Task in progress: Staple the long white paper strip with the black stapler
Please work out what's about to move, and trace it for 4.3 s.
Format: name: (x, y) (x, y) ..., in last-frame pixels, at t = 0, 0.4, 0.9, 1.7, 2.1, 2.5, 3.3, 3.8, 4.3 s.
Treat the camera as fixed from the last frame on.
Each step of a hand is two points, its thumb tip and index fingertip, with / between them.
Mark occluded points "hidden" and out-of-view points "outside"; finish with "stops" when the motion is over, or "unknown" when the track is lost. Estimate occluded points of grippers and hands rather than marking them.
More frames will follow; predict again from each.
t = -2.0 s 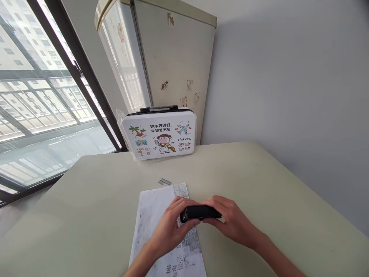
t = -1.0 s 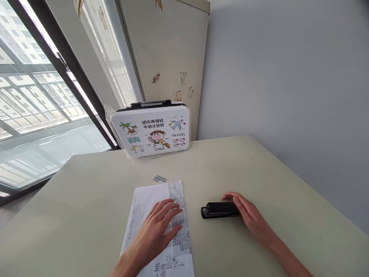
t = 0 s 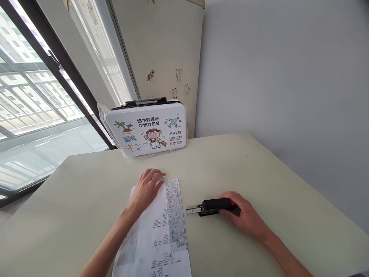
silver staple strip: (160, 176) (162, 174) (180, 193) (193, 209) (195, 210) (196, 209) hidden hidden hidden
left hand: (166, 183)/(168, 180) (164, 175)/(165, 176) (183, 194)/(186, 191) (196, 211)/(197, 209) (189, 217)/(190, 209) (194, 211)/(191, 209) (206, 207)/(199, 204) outside/(163, 250) unknown

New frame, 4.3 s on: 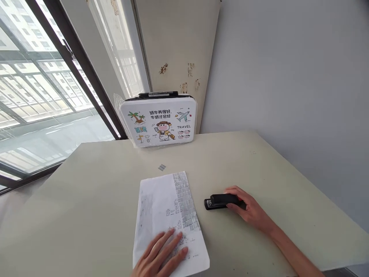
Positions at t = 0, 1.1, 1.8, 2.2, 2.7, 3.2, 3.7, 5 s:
black stapler: (224, 202) (223, 210) (223, 210) (223, 210) (231, 206) (234, 210) (278, 198) (186, 181)
long white printed paper: hidden (190, 211) (194, 210) (194, 210) (193, 209) (193, 211) (216, 201) (248, 177)
right hand: (227, 203)/(223, 198) (211, 191)/(205, 184) (209, 191)/(204, 184) (208, 193)/(203, 186) (209, 195)/(200, 182) (236, 214)/(230, 205) (281, 205)/(282, 196) (188, 180)/(184, 175)

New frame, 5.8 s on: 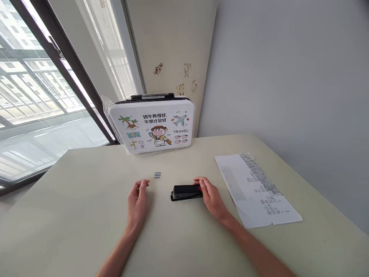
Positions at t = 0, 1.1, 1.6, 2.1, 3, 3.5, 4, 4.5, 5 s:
black stapler: (187, 192) (186, 194) (183, 200) (185, 197) (189, 191) (172, 169) (167, 166) stops
silver staple strip: hidden hidden hidden hidden hidden (157, 201) (161, 202) (239, 172) (279, 182)
left hand: (145, 181)/(149, 184) (151, 182)/(159, 182) (157, 187)/(166, 184) (166, 190)/(172, 186) (177, 204)/(177, 187) (158, 190)/(163, 185) (155, 186)/(168, 184) (160, 186)/(170, 187) (164, 187)/(169, 189)
right hand: (201, 181)/(193, 182) (193, 197)/(186, 192) (185, 208)/(174, 209) (190, 204)/(177, 205) (190, 195)/(187, 187) (173, 171)/(173, 163) (162, 205)/(159, 193) (238, 177)/(238, 170) (281, 183)/(283, 178)

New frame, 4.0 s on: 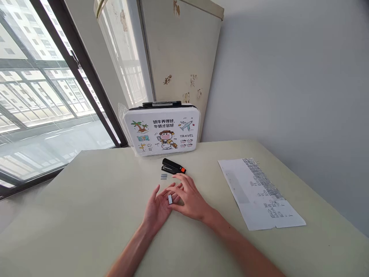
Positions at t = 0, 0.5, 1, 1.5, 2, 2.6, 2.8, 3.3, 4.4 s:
long white printed paper: (259, 192) (259, 192) (259, 192) (259, 192) (259, 192) (259, 192) (258, 191) (218, 221) (164, 230)
silver staple strip: (170, 199) (243, 174) (283, 186) (287, 187) stops
left hand: (163, 185)/(175, 184) (168, 185)/(177, 186) (172, 186)/(177, 189) (174, 189)/(177, 190) (175, 189)/(178, 190) (175, 190)/(179, 190) (174, 189)/(179, 191) (195, 217)/(199, 208) (178, 211)/(185, 195)
right hand: (170, 203)/(168, 192) (242, 179)/(242, 173) (285, 187)/(287, 183) (214, 208)/(207, 199) (215, 207)/(208, 198) (234, 195)/(232, 183) (240, 195)/(242, 183) (208, 249)/(210, 220) (177, 173)/(178, 165)

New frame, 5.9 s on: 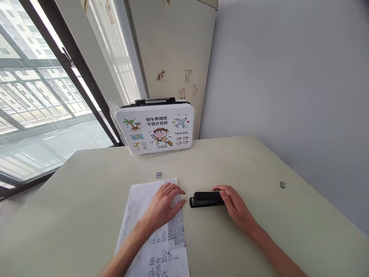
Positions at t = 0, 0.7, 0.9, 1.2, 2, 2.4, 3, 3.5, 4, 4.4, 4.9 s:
black stapler: (208, 199) (213, 199) (213, 199) (213, 199) (214, 198) (214, 198) (214, 198) (213, 199) (211, 200) (212, 209) (217, 230)
long white printed paper: (153, 229) (153, 229) (153, 229) (153, 229) (153, 229) (153, 229) (153, 229) (153, 229) (153, 229) (154, 234) (152, 251)
silver staple strip: (159, 177) (159, 176) (159, 176) (160, 176) (184, 195) (189, 200) (191, 200) hidden hidden hidden hidden
left hand: (184, 200)/(186, 196) (168, 183)/(167, 181) (162, 177)/(160, 179) (162, 177)/(160, 180) (186, 195)/(187, 193) (191, 200)/(192, 199) (190, 204)/(191, 197) (197, 202)/(195, 199) (192, 204)/(190, 194) outside/(173, 245) outside
right hand: (221, 193)/(213, 191) (216, 201)/(214, 195) (216, 201)/(214, 195) (216, 201)/(214, 195) (216, 201)/(215, 195) (216, 201)/(215, 195) (216, 201)/(215, 194) (215, 200)/(212, 194) (214, 202)/(211, 196) (215, 211)/(211, 204) (224, 232)/(219, 226)

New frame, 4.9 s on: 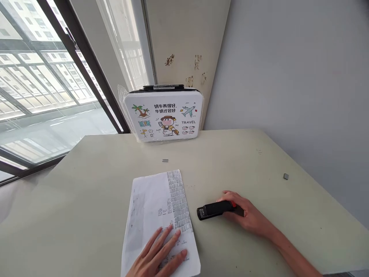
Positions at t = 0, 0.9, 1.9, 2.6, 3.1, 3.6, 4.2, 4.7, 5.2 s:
black stapler: (219, 209) (216, 212) (213, 212) stops
long white printed paper: (160, 223) (182, 209) (182, 209) (182, 210) (181, 210) (182, 210) (182, 210) (182, 209) hidden
left hand: (169, 272)/(189, 253) (202, 259)/(209, 224) (208, 263)/(212, 229) stops
right hand: (225, 212)/(220, 207) (204, 192)/(198, 186) (199, 192)/(195, 186) stops

